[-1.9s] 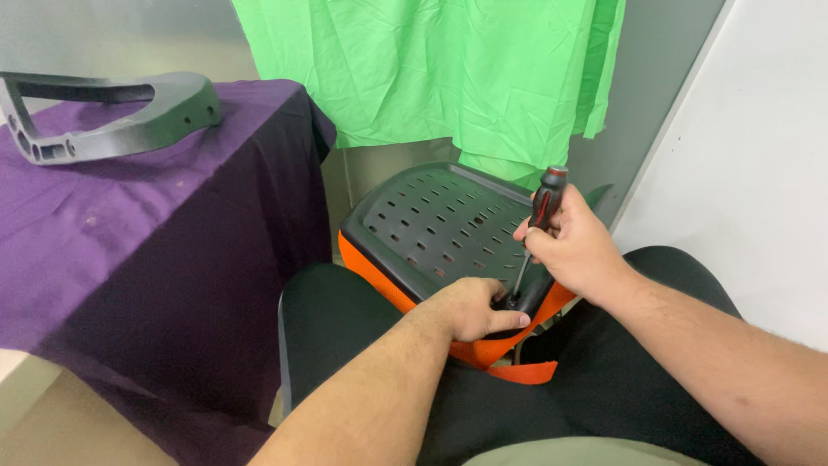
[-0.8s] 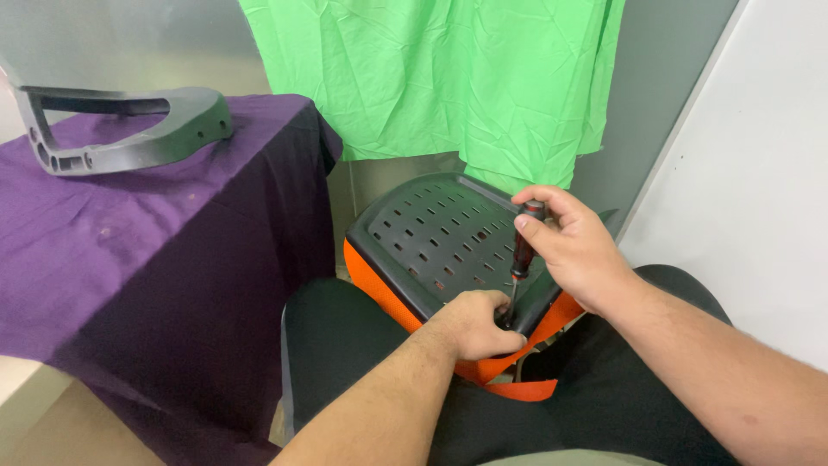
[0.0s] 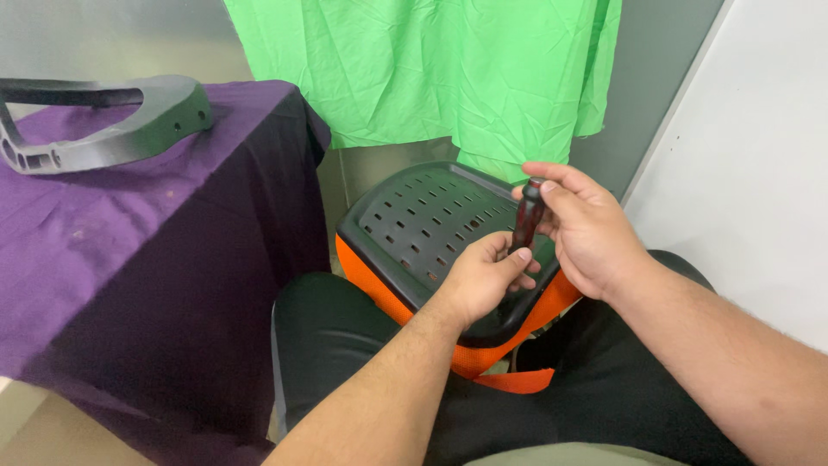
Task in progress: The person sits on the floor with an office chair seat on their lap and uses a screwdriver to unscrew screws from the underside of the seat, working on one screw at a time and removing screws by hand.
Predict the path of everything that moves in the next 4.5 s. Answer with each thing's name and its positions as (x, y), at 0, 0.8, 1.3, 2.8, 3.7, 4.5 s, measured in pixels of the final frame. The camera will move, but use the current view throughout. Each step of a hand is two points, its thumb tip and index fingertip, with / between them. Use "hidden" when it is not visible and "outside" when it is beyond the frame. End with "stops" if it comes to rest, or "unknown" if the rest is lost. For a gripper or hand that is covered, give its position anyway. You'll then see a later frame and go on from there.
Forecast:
black and red screwdriver: (524, 233) (501, 238) (505, 236) (512, 236) (518, 233) (520, 235)
left hand: (526, 252)/(534, 251) (508, 319)/(493, 277) (494, 261)/(508, 257) (513, 278)/(508, 273) (511, 255)/(515, 246) (512, 251)/(520, 244)
right hand: (546, 183)/(525, 171) (504, 212)/(492, 179) (507, 197)/(494, 177) (521, 198)/(502, 179) (530, 183)/(512, 169) (540, 183)/(520, 176)

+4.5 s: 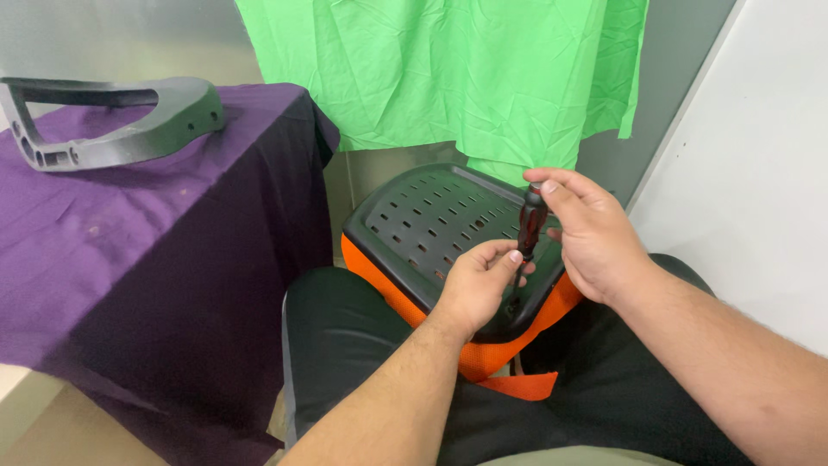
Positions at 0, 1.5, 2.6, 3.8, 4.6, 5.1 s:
left hand: (520, 254)/(528, 247) (518, 248)/(526, 241) (522, 255)/(531, 251) (526, 262)/(528, 262) (527, 261)/(530, 260) (527, 270)/(526, 266)
right hand: (549, 186)/(529, 180) (551, 187)/(533, 172) (561, 182)/(540, 197) (550, 185)/(530, 197) (544, 187)/(532, 198) (549, 190)/(526, 193)

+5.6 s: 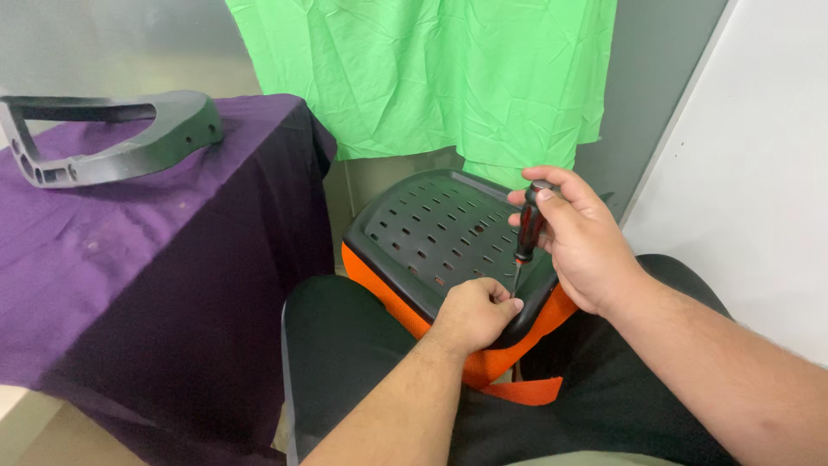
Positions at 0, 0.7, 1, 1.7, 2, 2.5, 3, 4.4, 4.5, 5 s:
right hand: (544, 196)/(529, 182) (527, 194)/(506, 182) (533, 194)/(509, 185) (525, 196)/(507, 186) (537, 188)/(517, 179) (536, 187)/(519, 169) (530, 195)/(514, 180) (529, 202)/(517, 190) (535, 195)/(514, 181) (524, 204)/(510, 186)

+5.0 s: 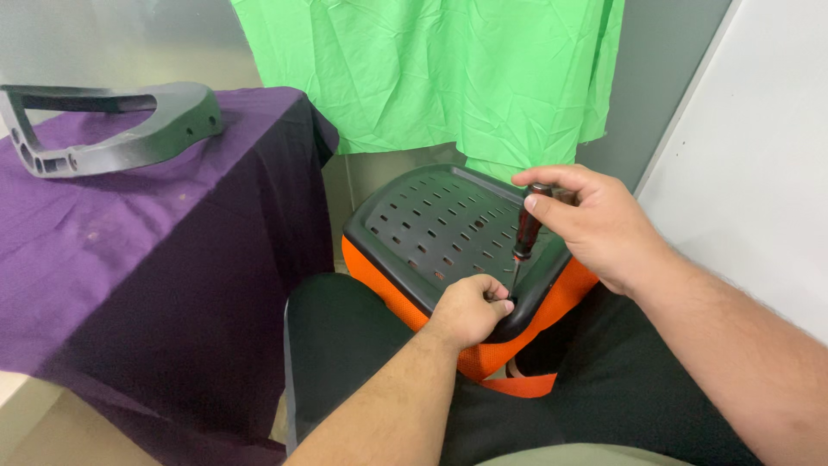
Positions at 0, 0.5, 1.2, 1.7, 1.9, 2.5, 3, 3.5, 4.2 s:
right hand: (530, 202)/(516, 184) (543, 192)/(521, 172) (542, 193)/(517, 180) (530, 197)/(513, 182) (540, 194)/(515, 176) (546, 183)/(525, 168) (533, 189)/(517, 175) (547, 185)/(521, 173) (534, 189)/(519, 177)

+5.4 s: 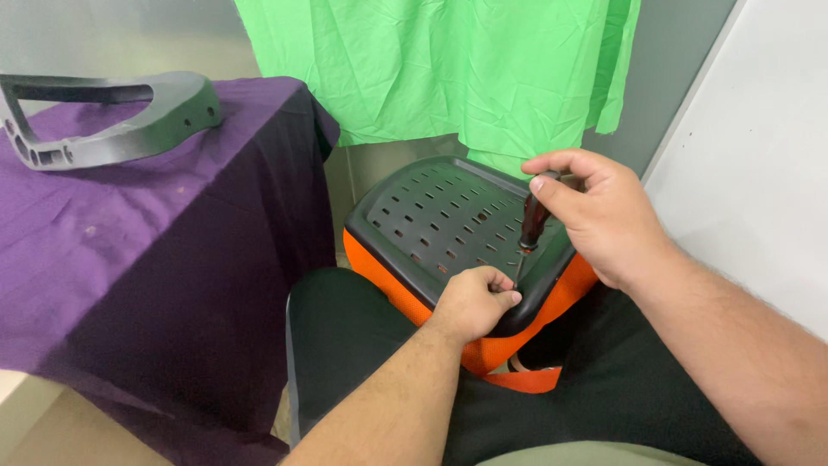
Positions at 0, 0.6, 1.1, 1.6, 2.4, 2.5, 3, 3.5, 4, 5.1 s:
left hand: (515, 299)/(507, 291) (516, 299)/(511, 290) (517, 299)/(516, 287) (515, 300)/(508, 292) (517, 295)/(517, 283) (516, 298)/(511, 290) (518, 296)/(517, 283) (518, 301)/(508, 289) (525, 255)/(530, 255) (518, 300)/(508, 294)
right hand: (535, 181)/(522, 169) (536, 183)/(525, 165) (543, 185)/(523, 162) (538, 182)/(520, 162) (548, 177)/(525, 162) (540, 180)/(524, 168) (556, 177)/(533, 157) (541, 175)/(522, 154) (530, 173)/(513, 162) (547, 179)/(522, 156)

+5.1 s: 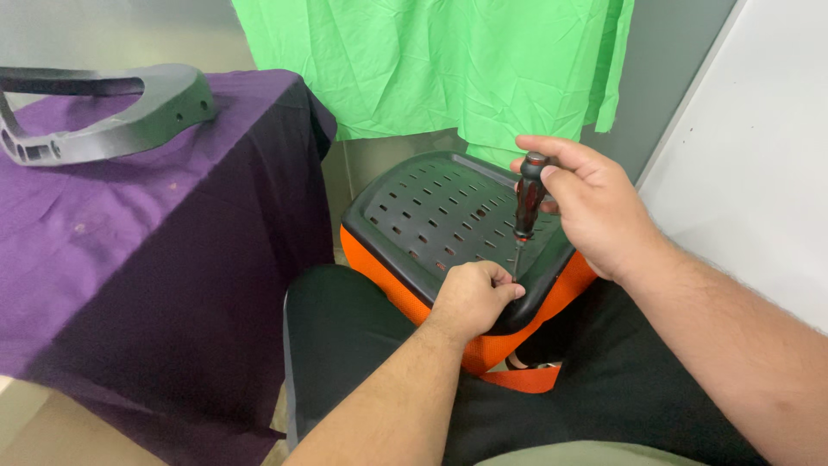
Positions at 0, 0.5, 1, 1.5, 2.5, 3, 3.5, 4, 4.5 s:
left hand: (516, 295)/(506, 289) (520, 291)/(522, 272) (514, 292)/(503, 287) (518, 288)/(517, 281) (519, 292)/(508, 287) (516, 288)/(508, 283) stops
right hand: (546, 172)/(521, 149) (527, 177)/(515, 152) (548, 164)/(525, 143) (530, 166)/(517, 148) (549, 162)/(531, 144) (533, 162)/(523, 141) (548, 158)/(530, 137) (523, 174)/(520, 135) (531, 177)/(514, 141)

